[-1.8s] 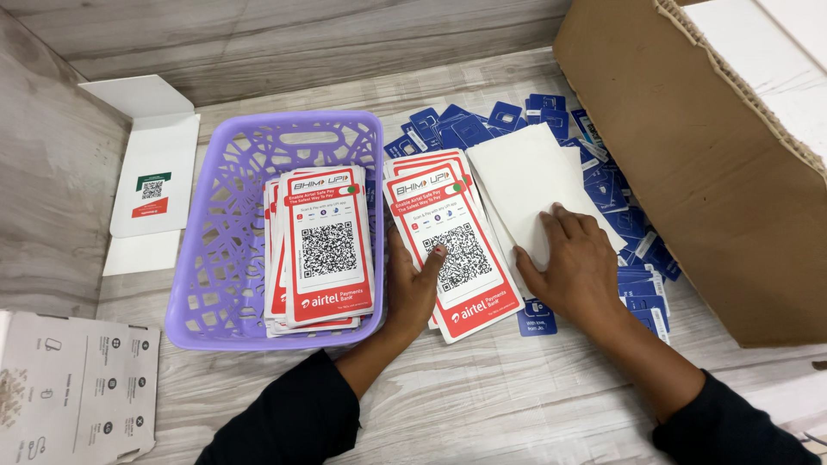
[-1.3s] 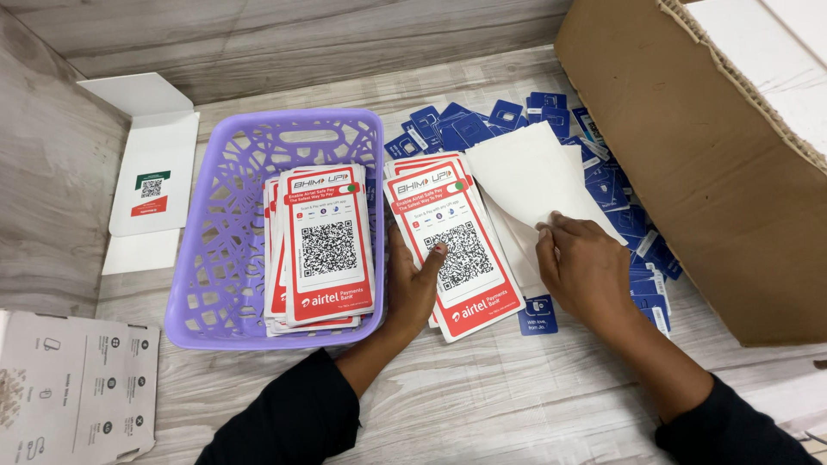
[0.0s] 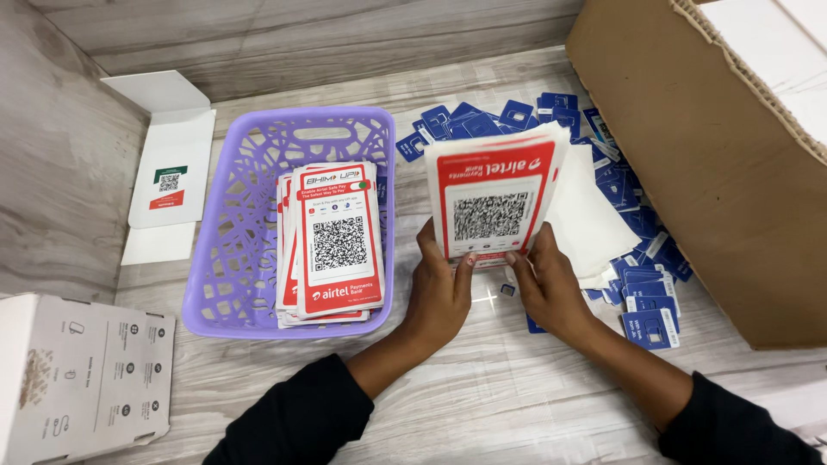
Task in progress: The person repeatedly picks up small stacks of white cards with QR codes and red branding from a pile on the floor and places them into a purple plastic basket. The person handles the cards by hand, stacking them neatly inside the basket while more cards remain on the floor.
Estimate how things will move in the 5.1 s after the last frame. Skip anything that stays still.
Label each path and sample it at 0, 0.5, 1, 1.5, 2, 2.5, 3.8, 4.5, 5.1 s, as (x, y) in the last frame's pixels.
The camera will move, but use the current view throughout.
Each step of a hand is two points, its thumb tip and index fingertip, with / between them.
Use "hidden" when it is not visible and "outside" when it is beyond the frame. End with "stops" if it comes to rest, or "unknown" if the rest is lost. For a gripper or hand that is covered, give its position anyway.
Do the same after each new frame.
stack of red and white QR cards: (495, 200) (417, 173) (311, 224) (318, 232) (333, 236) stops
left hand: (473, 254)/(440, 212) (391, 302)/(332, 213) (269, 268)/(241, 217) (310, 299)/(288, 260) (459, 328)/(455, 264) (479, 243)/(481, 221) (450, 244)/(431, 212) stops
right hand: (510, 252)/(517, 232) (478, 250)/(469, 217) (347, 248)/(344, 232) (339, 276)/(342, 264) (476, 251)/(495, 196) (542, 242)/(574, 207) (539, 239)/(568, 206) (584, 210)/(586, 209) (542, 229)/(573, 201)

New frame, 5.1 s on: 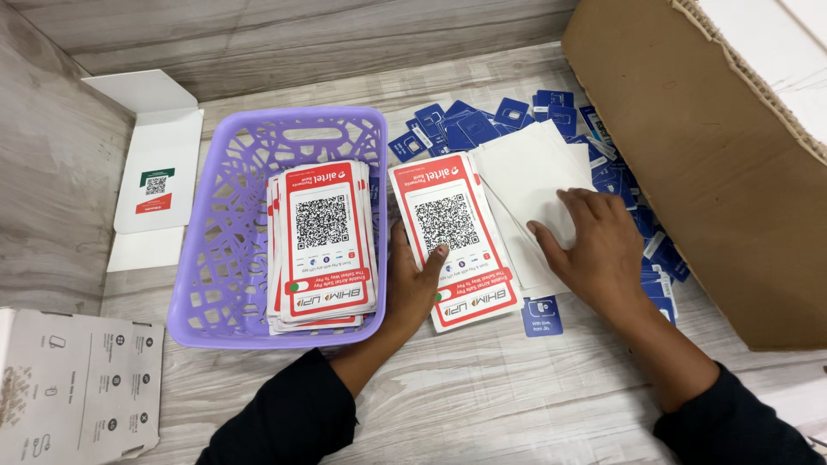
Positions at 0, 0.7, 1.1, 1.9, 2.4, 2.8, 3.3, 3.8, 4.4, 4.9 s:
right hand: (534, 228)/(564, 199) (533, 230)/(553, 204) (576, 200)/(583, 211) (534, 241)/(570, 194) (539, 236)/(568, 200) (541, 236)/(553, 232) (550, 224)/(551, 233) (538, 240)/(568, 197) (533, 243)/(565, 204) (559, 215)/(565, 216)

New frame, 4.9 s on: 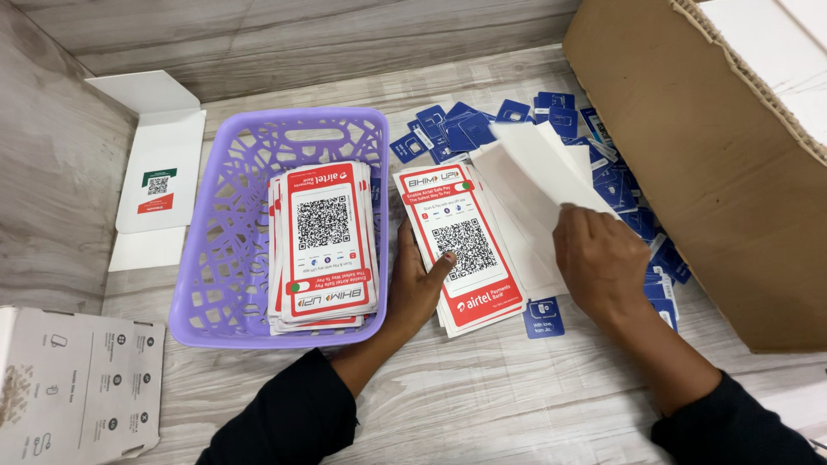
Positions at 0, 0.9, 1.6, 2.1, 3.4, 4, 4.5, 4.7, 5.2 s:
stack of red and white QR cards: (459, 247) (459, 250) (455, 252) (462, 247) (517, 224) (489, 200) (342, 187) (301, 202) (308, 236)
left hand: (453, 256)/(421, 210) (452, 254)/(421, 210) (451, 243)/(429, 212) (450, 253)/(422, 216) (473, 271)/(446, 231) (459, 272)/(431, 214) (290, 277)/(248, 196) (250, 271)/(216, 201) (278, 266)/(276, 241)
right hand: (562, 217)/(568, 217) (539, 237)/(571, 199) (548, 226)/(553, 194) (530, 240)/(561, 200) (519, 261)/(522, 240) (500, 262)/(503, 234) (383, 254)/(369, 213) (334, 244)/(317, 208) (340, 242)/(335, 232)

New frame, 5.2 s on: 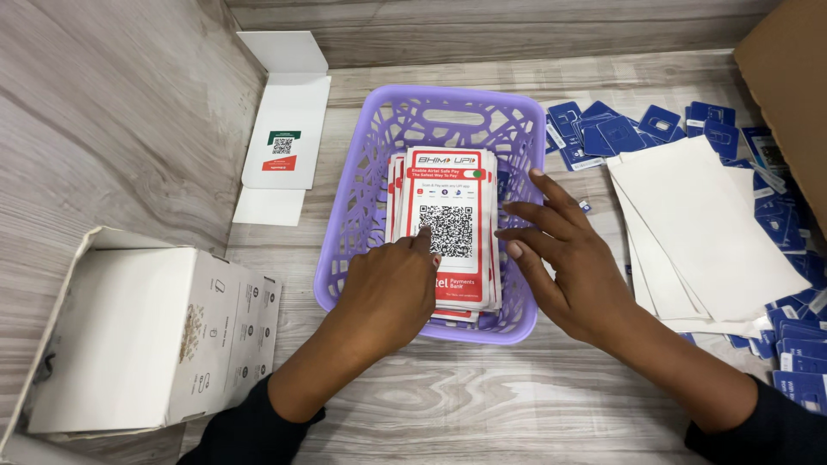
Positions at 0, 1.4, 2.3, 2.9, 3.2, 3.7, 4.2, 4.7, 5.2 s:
stack of red and white QR cards: hidden hidden (735, 203) (639, 256) (611, 244) (607, 243) (609, 243) (619, 252) (610, 249)
left hand: (429, 260)/(422, 232) (637, 275)/(639, 248) (636, 273)/(622, 237) (616, 261)/(608, 232) (589, 246)/(581, 225) (581, 244)/(578, 224) (583, 245)/(582, 225) (596, 251)/(594, 235) (597, 253)/(573, 223)
right hand: (511, 247)/(499, 234) (681, 250)/(743, 260) (796, 243)/(798, 251) (710, 263)/(711, 264) (717, 271)/(755, 237) (743, 264)/(744, 250) (735, 265)/(751, 265) (825, 243)/(817, 246) (720, 272)/(781, 233)

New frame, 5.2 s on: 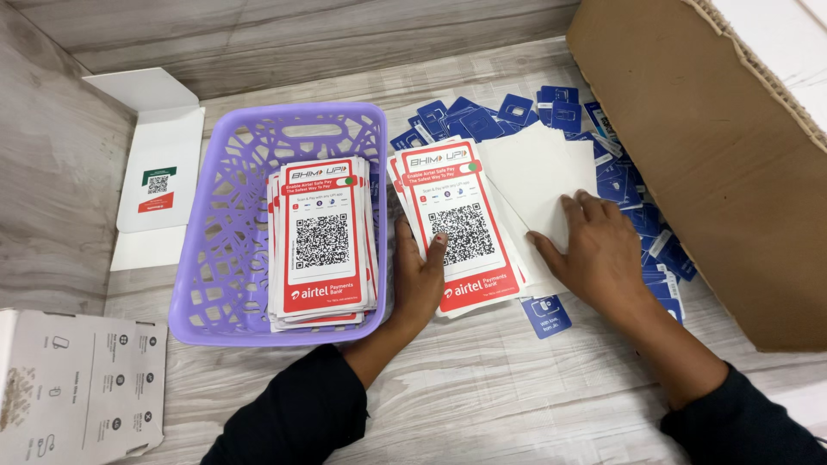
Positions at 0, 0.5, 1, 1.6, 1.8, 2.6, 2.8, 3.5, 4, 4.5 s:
right hand: (537, 232)/(571, 190) (552, 219)/(566, 231) (570, 202)/(567, 216) (533, 240)/(579, 202) (530, 249)/(579, 208) (517, 278)/(555, 196) (539, 252)/(568, 187) (551, 245)/(568, 217) (564, 222)/(572, 226) (566, 225)/(574, 225)

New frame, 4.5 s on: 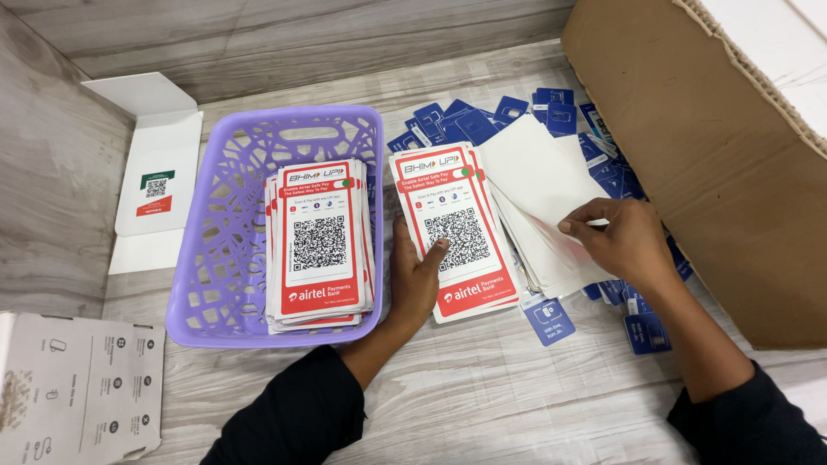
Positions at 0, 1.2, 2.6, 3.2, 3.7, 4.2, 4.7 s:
stack of red and white QR cards: (455, 232) (462, 235) (456, 233) (455, 232) (463, 237) (464, 238) (498, 212)
left hand: (443, 241)/(426, 213) (458, 240)/(436, 211) (446, 237)/(429, 211) (444, 236)/(428, 211) (457, 244)/(424, 205) (450, 238)/(427, 204) (482, 262)/(460, 225)
right hand: (564, 225)/(571, 226) (529, 362)/(511, 356) (563, 225)/(571, 230) (620, 188)/(619, 199) (547, 233)/(577, 195) (585, 203)/(590, 195) (513, 262)/(532, 205)

